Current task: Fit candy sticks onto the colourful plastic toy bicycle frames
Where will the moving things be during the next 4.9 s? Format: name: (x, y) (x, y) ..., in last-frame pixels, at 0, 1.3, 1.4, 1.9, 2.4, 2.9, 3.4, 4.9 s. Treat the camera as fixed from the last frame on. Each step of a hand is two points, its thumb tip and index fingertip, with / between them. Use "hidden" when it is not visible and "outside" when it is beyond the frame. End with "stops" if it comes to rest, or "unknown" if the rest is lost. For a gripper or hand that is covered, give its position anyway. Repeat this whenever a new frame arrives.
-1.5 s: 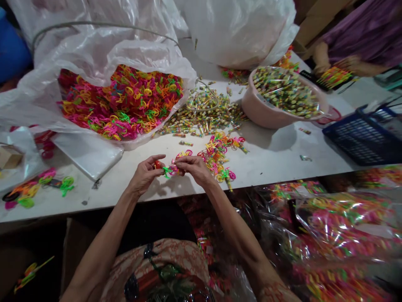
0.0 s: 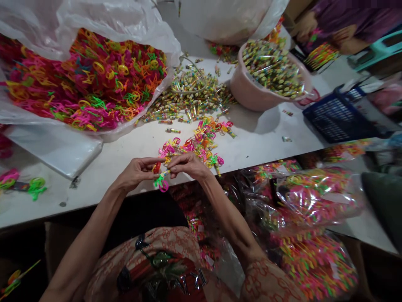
green toy bicycle with pink and red wheels: (160, 180) (165, 163) stops
pink toy bicycle: hidden (89, 111) (86, 108) (142, 150) (144, 157) (150, 163) (151, 165) (167, 156)
wrapped candy stick: (173, 131) (160, 132) (153, 136) (144, 142) (147, 154) (154, 157) (157, 159) (174, 151)
left hand: (161, 177)/(164, 161) (91, 110)/(93, 112) (90, 108)/(87, 108) (140, 147)/(137, 139) (140, 151)/(138, 148) (149, 160)/(146, 153) (151, 163)/(148, 155) (170, 152)/(168, 148)
right hand: (170, 170)/(167, 167) (159, 135)/(161, 138) (153, 139)/(155, 141) (141, 143)/(144, 142) (144, 154)/(145, 153) (155, 157)/(153, 156) (157, 154)/(160, 158) (173, 146)/(175, 154)

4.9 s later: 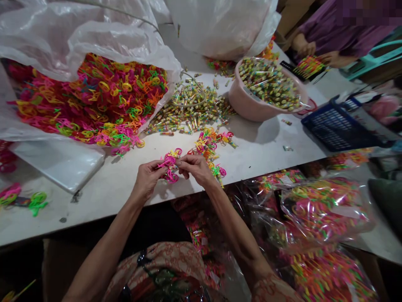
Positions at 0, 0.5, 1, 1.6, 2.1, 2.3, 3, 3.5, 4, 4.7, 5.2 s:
toy bicycle with yellow and orange wheels: hidden hidden hidden hidden hidden (144, 140) (143, 164) (154, 162) (155, 172) (158, 180) (159, 179)
wrapped candy stick: (166, 133) (166, 133) (166, 133) (166, 133) (166, 130) (166, 129) (156, 160) (157, 169) (161, 168) (163, 181) (163, 178)
left hand: (173, 166)/(170, 162) (175, 164)/(170, 155) (172, 163)/(166, 168) (173, 156)/(165, 165) (140, 140)/(146, 141) (146, 144)/(147, 141) (149, 163)/(144, 150) (151, 158)/(157, 160) (151, 163)/(152, 164) (162, 183)/(162, 175) (164, 180)/(162, 173)
right hand: (176, 160)/(177, 167) (178, 166)/(175, 169) (171, 170)/(168, 174) (174, 167)/(171, 170) (168, 133)/(164, 132) (171, 134)/(165, 133) (163, 156)/(162, 157) (155, 166)/(153, 168) (162, 166)/(161, 167) (167, 177)/(165, 176) (164, 176)/(163, 175)

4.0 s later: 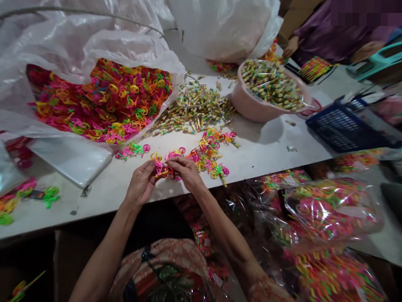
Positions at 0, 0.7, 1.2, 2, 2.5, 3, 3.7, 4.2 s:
toy bicycle with yellow and orange wheels: (160, 169) (164, 176) (165, 175) hidden hidden hidden hidden hidden
green toy bicycle with pink and green wheels: (138, 149) (138, 149) (138, 149) (139, 149) (141, 157) (159, 171) (164, 175) (167, 179)
wrapped candy stick: (166, 164) (168, 175) (169, 173) hidden hidden hidden hidden hidden
wrapped candy stick: hidden hidden hidden (178, 130) (174, 138) (162, 164) (167, 171) (169, 173)
left hand: (157, 160)/(157, 161) (168, 178)/(167, 171) (169, 175)/(167, 170) (139, 152)/(141, 154) (145, 156)/(145, 156) (161, 169)/(158, 166) (166, 170)/(161, 171) (170, 172)/(162, 174)
right hand: (167, 163)/(166, 164) (172, 173)/(170, 172) (169, 172)/(168, 172) (182, 132)/(176, 133) (169, 133)/(168, 133) (163, 165)/(163, 162) (168, 169)/(171, 168) (169, 174)/(171, 175)

